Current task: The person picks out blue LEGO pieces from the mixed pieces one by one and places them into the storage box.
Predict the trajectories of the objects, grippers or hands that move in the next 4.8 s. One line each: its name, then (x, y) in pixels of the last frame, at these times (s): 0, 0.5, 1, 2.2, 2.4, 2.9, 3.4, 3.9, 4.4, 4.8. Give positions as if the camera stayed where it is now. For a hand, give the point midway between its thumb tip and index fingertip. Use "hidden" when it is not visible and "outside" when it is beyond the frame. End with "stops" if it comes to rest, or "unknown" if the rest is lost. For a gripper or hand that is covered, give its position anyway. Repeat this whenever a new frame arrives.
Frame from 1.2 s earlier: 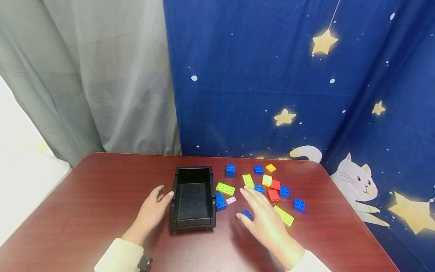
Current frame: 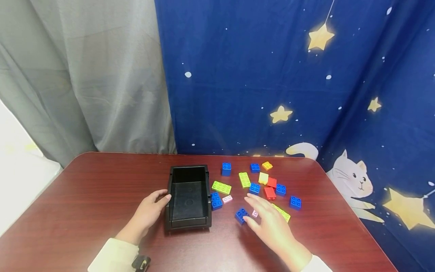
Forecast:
blue square LEGO brick: (242, 216) (242, 216) (242, 216) (241, 216) (241, 216) (241, 215) (239, 207) (228, 196) (211, 197) (196, 202)
right hand: (241, 209) (238, 213) (233, 218) (235, 219) (235, 219) (235, 218) (232, 210) (223, 199) (206, 199) (190, 203)

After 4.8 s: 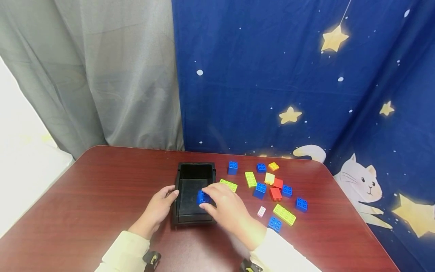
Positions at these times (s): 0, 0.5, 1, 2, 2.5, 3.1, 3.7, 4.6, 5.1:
blue square LEGO brick: (204, 198) (195, 202) (188, 204) (185, 207) (184, 208) stops
right hand: (197, 200) (187, 204) (180, 204) (177, 208) (177, 212) (177, 214) (178, 201) (205, 196) (216, 195)

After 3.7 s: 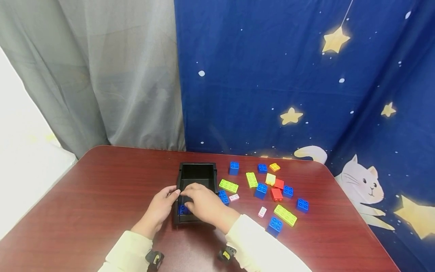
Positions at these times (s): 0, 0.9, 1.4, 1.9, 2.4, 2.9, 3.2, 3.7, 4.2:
right hand: (179, 200) (206, 195) (217, 195) (219, 195) (217, 197) (216, 198) stops

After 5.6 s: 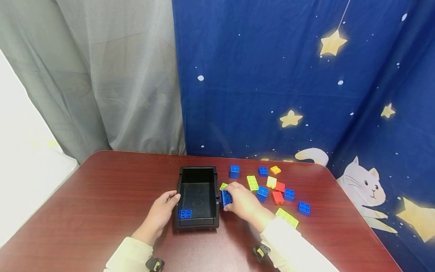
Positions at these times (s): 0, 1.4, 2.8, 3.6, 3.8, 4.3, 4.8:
blue rectangular LEGO brick: (228, 199) (211, 196) (191, 196) (187, 199) (186, 200) stops
right hand: (220, 200) (202, 197) (183, 197) (180, 200) stops

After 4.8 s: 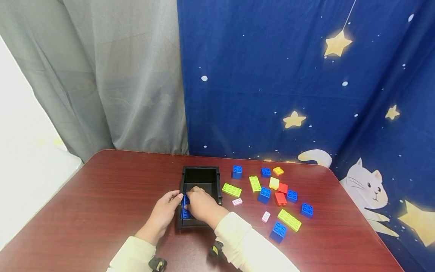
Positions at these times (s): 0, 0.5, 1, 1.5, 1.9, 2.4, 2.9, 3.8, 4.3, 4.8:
right hand: (182, 201) (182, 201) (182, 201) (181, 199) (183, 196) (186, 197) (192, 204) (235, 218) (255, 218) (266, 222)

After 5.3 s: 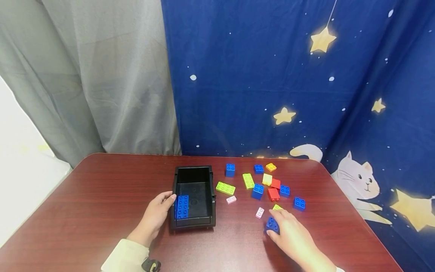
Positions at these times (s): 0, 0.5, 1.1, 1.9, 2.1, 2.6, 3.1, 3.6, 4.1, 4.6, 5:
tall blue square LEGO brick: (272, 227) (272, 226) (271, 227) (264, 221) (259, 218) (246, 209) (230, 201) (212, 195) (195, 187) (187, 183) (183, 186)
right hand: (265, 225) (267, 226) (266, 227) (259, 223) (254, 220) (243, 212) (227, 205) (209, 197) (191, 187) (181, 182) (177, 184)

